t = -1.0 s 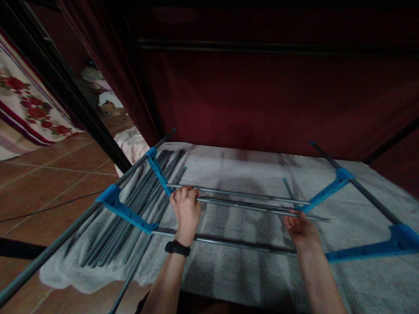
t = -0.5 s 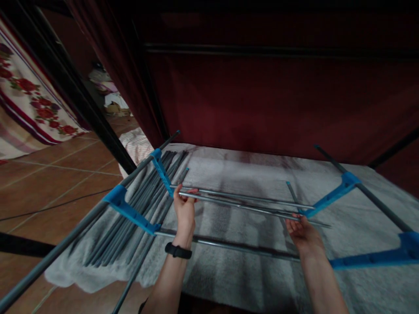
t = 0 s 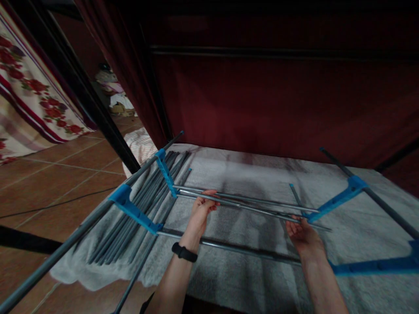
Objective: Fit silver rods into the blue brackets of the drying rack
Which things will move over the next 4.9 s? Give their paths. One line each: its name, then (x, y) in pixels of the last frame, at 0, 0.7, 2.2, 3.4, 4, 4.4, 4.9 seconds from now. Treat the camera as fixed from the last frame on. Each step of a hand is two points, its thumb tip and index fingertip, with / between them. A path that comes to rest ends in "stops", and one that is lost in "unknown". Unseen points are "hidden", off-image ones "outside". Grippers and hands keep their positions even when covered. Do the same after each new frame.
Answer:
silver metal rod: (252, 208) (245, 206) (187, 177) (230, 201) (231, 210) (230, 212) (226, 215)
left hand: (217, 202)/(216, 193) (223, 198)/(223, 193) (216, 193)/(220, 186) (228, 208)/(226, 203) (234, 213)/(230, 212) (235, 215)/(231, 214) (237, 219)/(235, 217)
right hand: (300, 220)/(300, 219) (291, 219)/(292, 217) (254, 218)/(249, 222) (282, 210)/(282, 208) (307, 210)/(305, 210) (312, 214)/(311, 215) (307, 216)/(310, 219)

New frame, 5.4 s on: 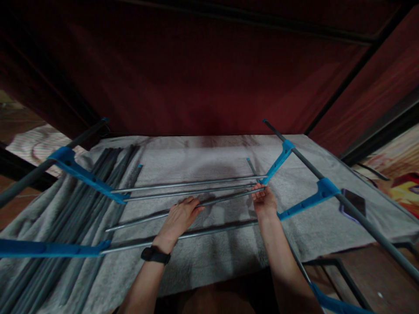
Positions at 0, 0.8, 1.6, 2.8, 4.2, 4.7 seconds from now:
silver metal rod: (190, 208) (204, 208) (215, 206) (195, 205) (191, 206) (189, 204)
left hand: (202, 207)/(199, 210) (206, 211)/(202, 211) (203, 212)/(209, 210) (199, 207)/(193, 207) stops
right hand: (264, 187)/(264, 187) (272, 192)/(269, 193) (262, 191)/(266, 194) (275, 194)/(271, 192) (271, 190)/(266, 190) (269, 189)/(264, 187)

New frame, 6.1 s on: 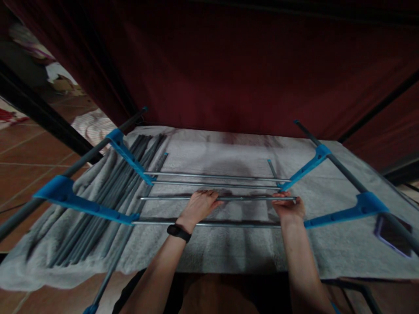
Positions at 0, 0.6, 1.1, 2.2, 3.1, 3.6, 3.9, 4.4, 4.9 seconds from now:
silver metal rod: (218, 199) (220, 198) (221, 198) (219, 197) (203, 193) (202, 191) (199, 192) (201, 189) (203, 186)
left hand: (222, 203)/(217, 202) (223, 202)/(216, 201) (224, 202)/(217, 200) (223, 200)/(217, 200) (220, 195)/(214, 194) (218, 194)/(212, 193) (216, 195)/(211, 194) (216, 194)/(213, 191) (221, 189)/(218, 187)
right hand: (297, 200)/(292, 196) (298, 197)/(292, 195) (297, 198)/(292, 195) (296, 195)/(291, 194) (291, 193)/(286, 188) (290, 191)/(285, 188) (291, 189)/(285, 187) (292, 184)/(287, 182) (293, 189)/(288, 185)

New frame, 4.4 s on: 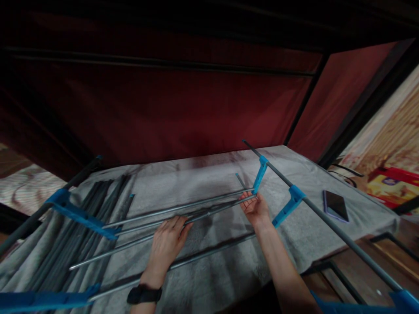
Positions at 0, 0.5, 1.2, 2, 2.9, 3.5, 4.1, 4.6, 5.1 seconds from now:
silver metal rod: (174, 227) (176, 222) (177, 224) (207, 226) (209, 226) (209, 226) (207, 226) (207, 223) (205, 223)
left hand: (190, 226)/(187, 223) (194, 219)/(192, 218) (195, 222)/(192, 223) (197, 230)/(202, 228) (209, 230)/(201, 231) (209, 230)/(201, 230) (208, 229)/(201, 229) (201, 229)/(196, 229) (199, 226)/(191, 229)
right hand: (256, 193)/(251, 193) (258, 197)/(253, 195) (255, 201)/(250, 198) (268, 202)/(258, 202) (270, 199)/(257, 200) (273, 200)/(269, 201) stops

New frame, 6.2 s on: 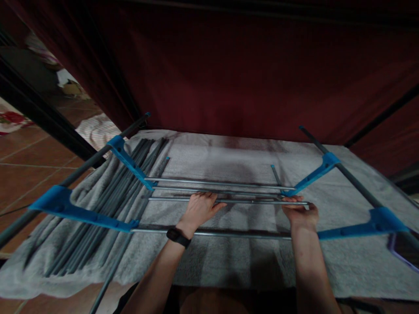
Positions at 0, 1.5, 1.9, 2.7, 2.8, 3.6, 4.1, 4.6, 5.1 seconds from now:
silver metal rod: (227, 201) (224, 199) (224, 199) (226, 199) (226, 200) (226, 200) (218, 198) (215, 198) (215, 198)
right hand: (312, 203)/(305, 201) (306, 203)/(299, 196) (309, 200)/(302, 195) (308, 203)/(305, 201) (308, 203)/(305, 203) (305, 204)/(303, 200) (300, 199)/(297, 197) stops

